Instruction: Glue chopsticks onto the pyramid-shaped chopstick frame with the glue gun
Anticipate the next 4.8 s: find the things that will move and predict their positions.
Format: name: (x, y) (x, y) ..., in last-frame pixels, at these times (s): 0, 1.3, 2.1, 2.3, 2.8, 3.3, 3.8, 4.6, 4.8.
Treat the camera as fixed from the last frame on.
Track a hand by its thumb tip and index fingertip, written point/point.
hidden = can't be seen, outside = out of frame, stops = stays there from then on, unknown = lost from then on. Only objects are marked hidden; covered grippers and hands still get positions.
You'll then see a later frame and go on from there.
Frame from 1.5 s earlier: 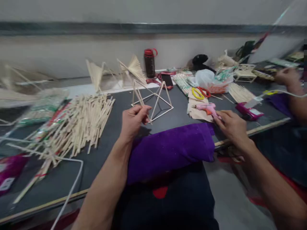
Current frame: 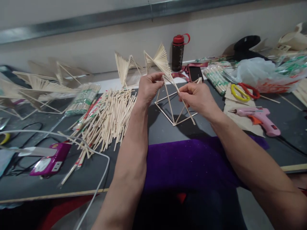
wooden chopstick: (182, 100) (178, 101) stops
right hand: (180, 95)/(178, 98) (177, 97)/(174, 100) stops

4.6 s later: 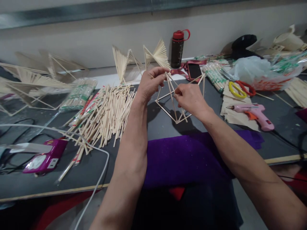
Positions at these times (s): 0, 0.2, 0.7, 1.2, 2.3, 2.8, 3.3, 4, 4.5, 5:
right hand: (176, 95)/(174, 98) (177, 94)/(175, 97) (175, 93)/(174, 96) (175, 94)/(174, 95) (176, 94)/(172, 95) (178, 94)/(172, 94) (175, 94)/(173, 95) (181, 121)/(182, 121) stops

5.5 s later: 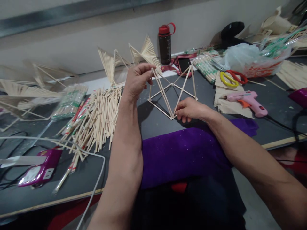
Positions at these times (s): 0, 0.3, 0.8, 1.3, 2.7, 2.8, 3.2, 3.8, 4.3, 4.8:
wooden chopstick: (164, 92) (163, 95) (167, 98) stops
left hand: (154, 74)/(157, 71) (154, 76)/(158, 71) (160, 78)/(162, 73) stops
right hand: (177, 115)/(176, 117) (180, 118)/(185, 123) (172, 74)/(174, 73) (165, 79)/(164, 78) (160, 77)/(166, 78) (161, 78)/(165, 78) (165, 74)/(169, 77) (160, 76)/(165, 76) stops

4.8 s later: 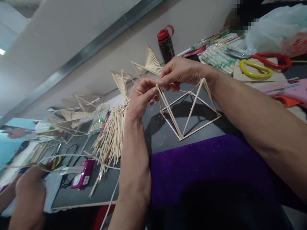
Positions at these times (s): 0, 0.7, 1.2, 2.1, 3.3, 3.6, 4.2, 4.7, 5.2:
pyramid-shaped chopstick frame: (188, 109) (188, 109) (188, 109) (188, 111) (190, 103) (190, 101) (189, 100) (189, 101) (187, 107)
wooden chopstick: (170, 111) (171, 110) (171, 111) (173, 113) (175, 106) (175, 105) (175, 104) (175, 107) (173, 110)
left hand: (159, 88)/(156, 86) (158, 89)/(157, 85) (159, 87)/(162, 84) (161, 122)/(163, 119) (183, 136)/(186, 133) (187, 138)/(185, 134) (187, 138)/(186, 133) (184, 137)/(185, 131) (180, 135)/(181, 131)
right hand: (158, 87)/(162, 87) (161, 89)/(164, 87) (165, 87)/(164, 88) (216, 90)/(215, 92) (187, 137)/(192, 131) (187, 136)/(193, 131) (186, 136)/(193, 131) (186, 137)/(192, 133) (205, 115)/(207, 118)

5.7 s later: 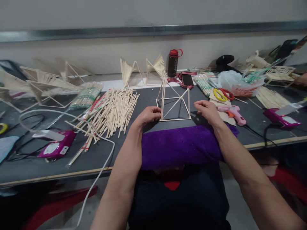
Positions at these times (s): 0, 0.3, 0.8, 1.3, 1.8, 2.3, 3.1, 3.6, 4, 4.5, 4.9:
left hand: (162, 117)/(164, 115) (165, 113)/(165, 110) (166, 110)/(166, 108) (167, 110)/(167, 108) (166, 114)/(167, 111) (166, 115)/(167, 112) (164, 114)/(166, 113) (161, 123)/(165, 117) stops
right hand: (195, 105)/(194, 105) (188, 112)/(185, 116) (196, 86)/(196, 89) (168, 80)/(168, 81) (168, 81)/(169, 84) stops

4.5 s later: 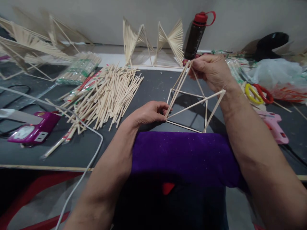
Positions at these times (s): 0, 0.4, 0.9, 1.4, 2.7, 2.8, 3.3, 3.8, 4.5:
wooden chopstick: (179, 88) (179, 88) (180, 89) (180, 89) (180, 92) (181, 92) (179, 95) stops
left hand: (168, 121)/(171, 115) (168, 121)/(172, 116) (168, 121)/(173, 115) (167, 121)/(173, 114) (175, 119)/(177, 116) (175, 119)/(176, 116) (170, 110)/(174, 107) (175, 106)/(170, 111) (148, 100)/(153, 98)
right hand: (190, 61)/(190, 67) (190, 62)/(190, 68) (189, 62)/(191, 67) (190, 63)/(190, 66) (187, 78)/(186, 76) (188, 78)/(187, 75) (232, 53)/(234, 47) (142, 151)/(145, 153) (143, 157)/(148, 152)

